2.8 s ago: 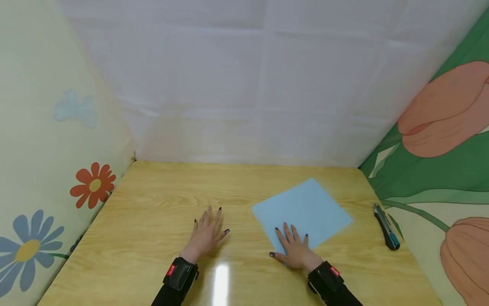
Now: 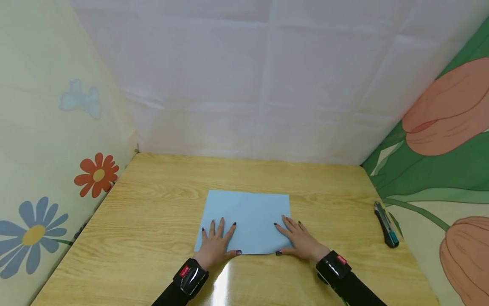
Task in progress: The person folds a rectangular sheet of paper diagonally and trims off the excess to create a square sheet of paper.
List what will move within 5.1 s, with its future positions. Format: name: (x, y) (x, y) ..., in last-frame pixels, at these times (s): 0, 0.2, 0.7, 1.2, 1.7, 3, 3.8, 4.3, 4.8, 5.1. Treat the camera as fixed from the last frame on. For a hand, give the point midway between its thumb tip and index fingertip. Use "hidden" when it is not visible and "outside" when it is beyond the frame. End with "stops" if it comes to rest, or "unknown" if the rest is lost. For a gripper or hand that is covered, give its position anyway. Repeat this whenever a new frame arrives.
light blue paper sheet: (247, 222) (245, 218) (246, 215) (244, 217) (242, 222) (242, 226) (243, 233) stops
left hand: (230, 242) (235, 243) (236, 237) (236, 242) (240, 253) (229, 234) (227, 245) (225, 244) (223, 239) (232, 232)
right hand: (271, 240) (270, 236) (274, 221) (277, 222) (258, 230) (251, 231) (249, 234) stops

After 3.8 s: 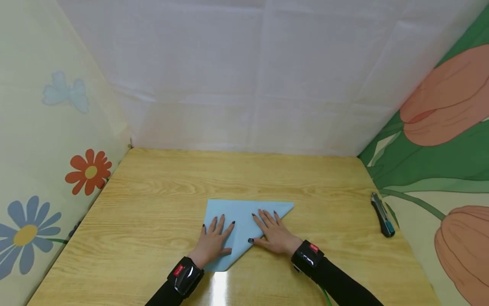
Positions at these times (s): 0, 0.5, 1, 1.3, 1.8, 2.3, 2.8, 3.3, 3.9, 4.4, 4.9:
left hand: (225, 240) (223, 239) (221, 234) (229, 227) (232, 229) (232, 231) stops

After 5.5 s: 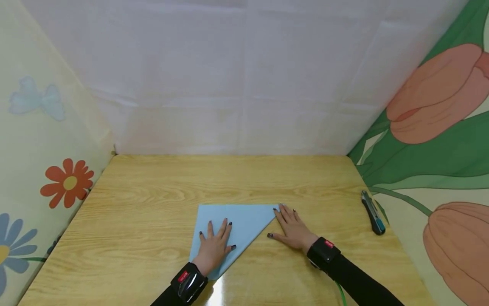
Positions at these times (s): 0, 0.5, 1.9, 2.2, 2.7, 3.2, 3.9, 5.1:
right hand: (265, 224) (251, 229) (244, 243) (240, 250) unknown

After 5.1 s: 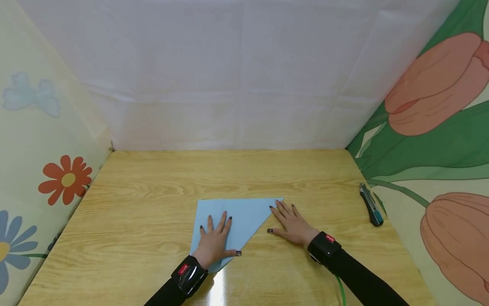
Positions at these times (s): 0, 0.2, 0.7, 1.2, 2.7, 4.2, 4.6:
right hand: (265, 219) (264, 220) (264, 220) (266, 219) (268, 217) (255, 224) (260, 215)

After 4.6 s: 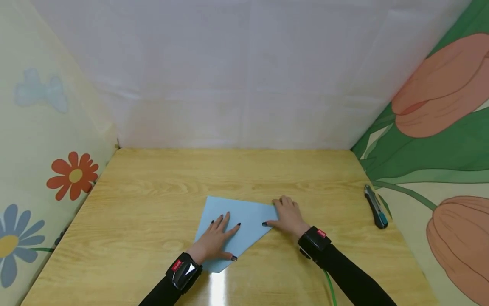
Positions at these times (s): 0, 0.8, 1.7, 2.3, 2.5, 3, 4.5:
light blue paper sheet: (237, 227) (237, 227) (233, 188) (247, 197) (252, 199) (257, 203) (244, 206)
left hand: (230, 243) (227, 243) (197, 195) (219, 197) (225, 195) (214, 192) (236, 198)
right hand: (263, 214) (270, 217) (276, 218) (271, 211) (270, 199) (270, 191) (260, 197)

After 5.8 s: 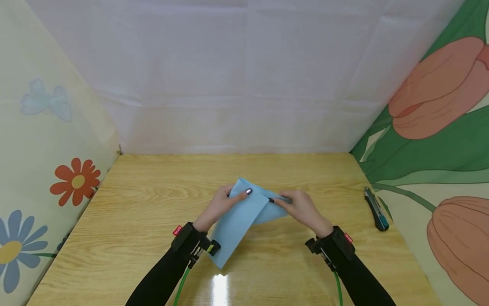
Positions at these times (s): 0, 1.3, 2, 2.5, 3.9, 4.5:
light blue paper sheet: (246, 214) (251, 221) (251, 220) (250, 220) (250, 227) (249, 229)
right hand: (271, 206) (261, 200) (260, 200) (259, 200) (261, 205) (263, 203)

